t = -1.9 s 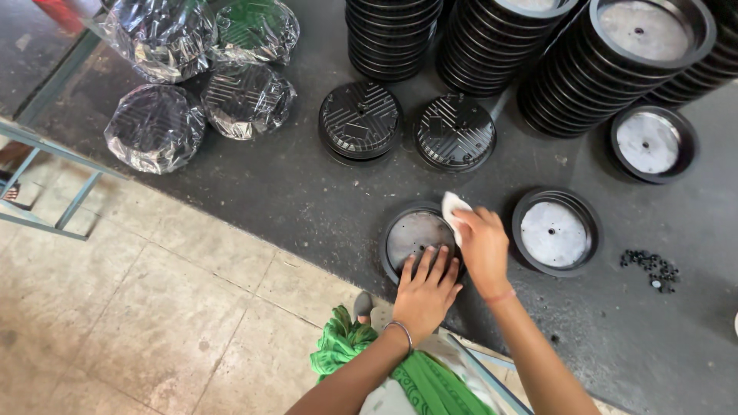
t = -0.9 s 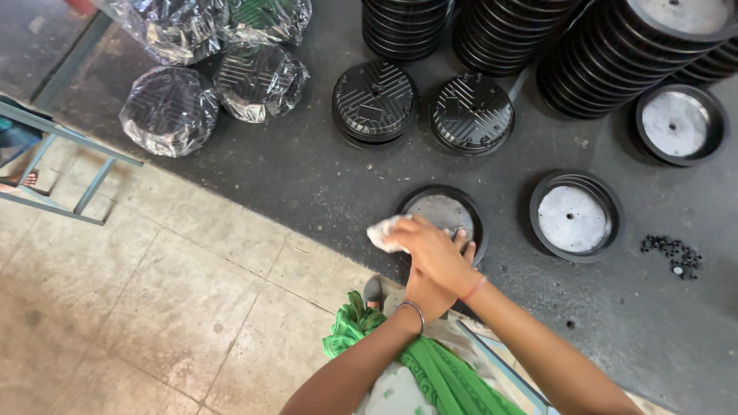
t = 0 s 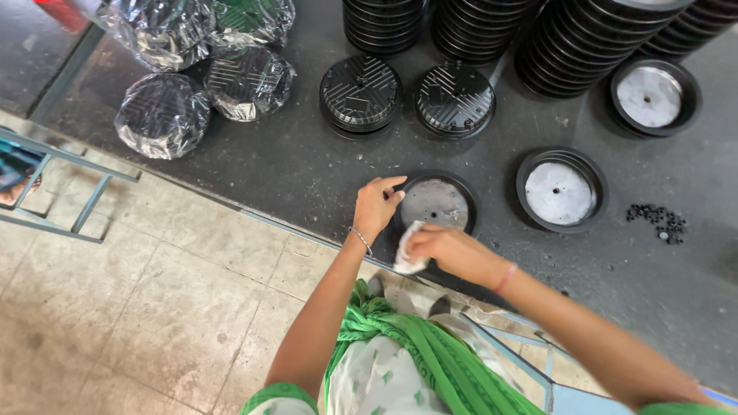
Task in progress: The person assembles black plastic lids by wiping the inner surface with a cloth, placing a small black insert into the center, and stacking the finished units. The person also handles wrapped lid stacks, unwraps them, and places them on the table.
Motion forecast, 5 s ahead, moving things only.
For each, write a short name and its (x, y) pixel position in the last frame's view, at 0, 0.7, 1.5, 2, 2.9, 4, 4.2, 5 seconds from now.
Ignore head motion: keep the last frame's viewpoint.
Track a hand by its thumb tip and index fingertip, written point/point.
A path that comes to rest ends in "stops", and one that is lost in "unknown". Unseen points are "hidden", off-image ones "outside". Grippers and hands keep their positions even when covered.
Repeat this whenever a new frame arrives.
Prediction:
white wiping cloth: (408, 250) (454, 185) (614, 285) outside stops
black lid with silver interior: (559, 190) (559, 190) (559, 190) (562, 192) (541, 242) (544, 242) stops
small black insert: hidden hidden hidden hidden (612, 226) (557, 240) (558, 238) hidden
left hand: (402, 196)/(403, 178) (414, 183)/(424, 169) (419, 190)/(413, 165) (541, 228)/(557, 216) (491, 228)/(498, 224) (497, 230)/(507, 226) stops
right hand: (433, 259)/(412, 261) (472, 195)/(456, 189) (626, 291)/(628, 275) (647, 255)/(653, 248) (613, 227)/(617, 226) (562, 246)/(561, 236) (563, 247)/(562, 237) (559, 243)/(556, 195)

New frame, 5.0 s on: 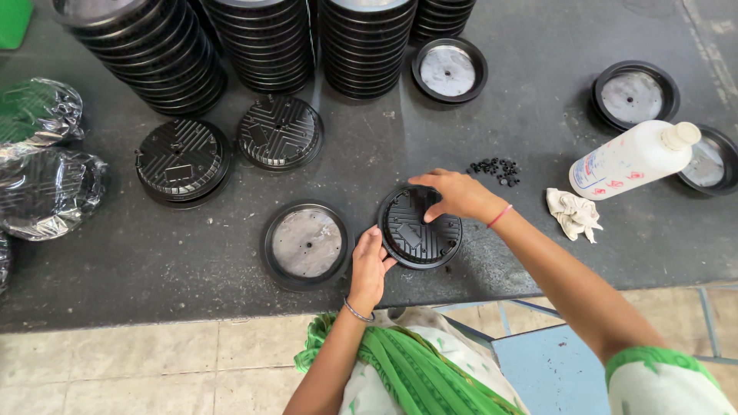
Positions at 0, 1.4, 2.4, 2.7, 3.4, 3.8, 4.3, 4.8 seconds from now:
black lid with dull gray interior: (307, 243) (307, 243) (304, 239) (320, 231) (387, 235) stops
black lid with silver interior: (421, 227) (447, 96) (451, 64) stops
small black insert: hidden hidden hidden hidden (469, 169) (421, 203) (390, 232) (390, 231)
left hand: (375, 232)/(386, 224) (330, 220)/(315, 194) (334, 284)/(320, 263) (327, 273)/(325, 261) (340, 230)/(354, 226) (345, 229)/(357, 227) stops
right hand: (430, 222)/(410, 181) (472, 118)/(469, 104) (450, 108)/(454, 94) (514, 160)/(513, 153) (472, 173)/(468, 165) (426, 208)/(425, 196) (395, 235)/(392, 227) (396, 235)/(394, 227)

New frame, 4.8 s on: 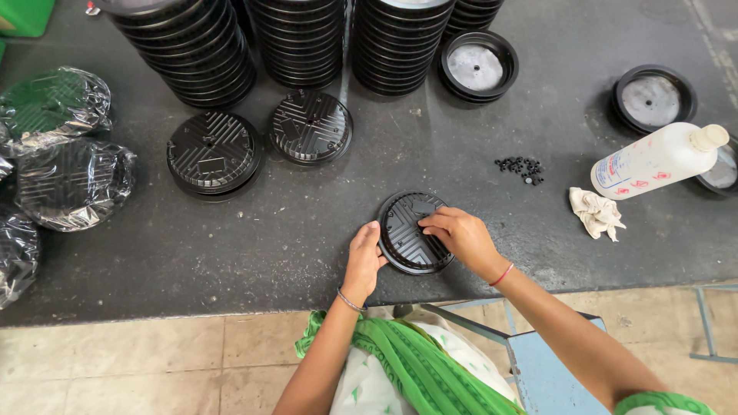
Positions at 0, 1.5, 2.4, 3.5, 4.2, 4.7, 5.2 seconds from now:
white wiping cloth: (596, 213) (596, 213) (596, 213) (596, 213) (596, 213) (596, 213) (581, 206)
black lid with dull gray interior: (417, 233) (419, 228) (488, 51) (483, 61) stops
black lid with silver interior: (310, 126) (310, 126) (310, 126) (393, 192) (438, 227) (440, 235) (440, 235)
left hand: (373, 224)/(386, 224) (378, 231)/(381, 219) (309, 227)/(304, 213) (373, 177)/(354, 161) (370, 227)/(376, 220) (359, 246)/(356, 236) (395, 216)/(403, 193)
right hand: (426, 231)/(423, 223) (439, 220)/(431, 178) (490, 86)/(483, 80) (429, 186)/(424, 182) (432, 277)/(422, 259) (451, 292)/(444, 280) (579, 218)/(580, 206)

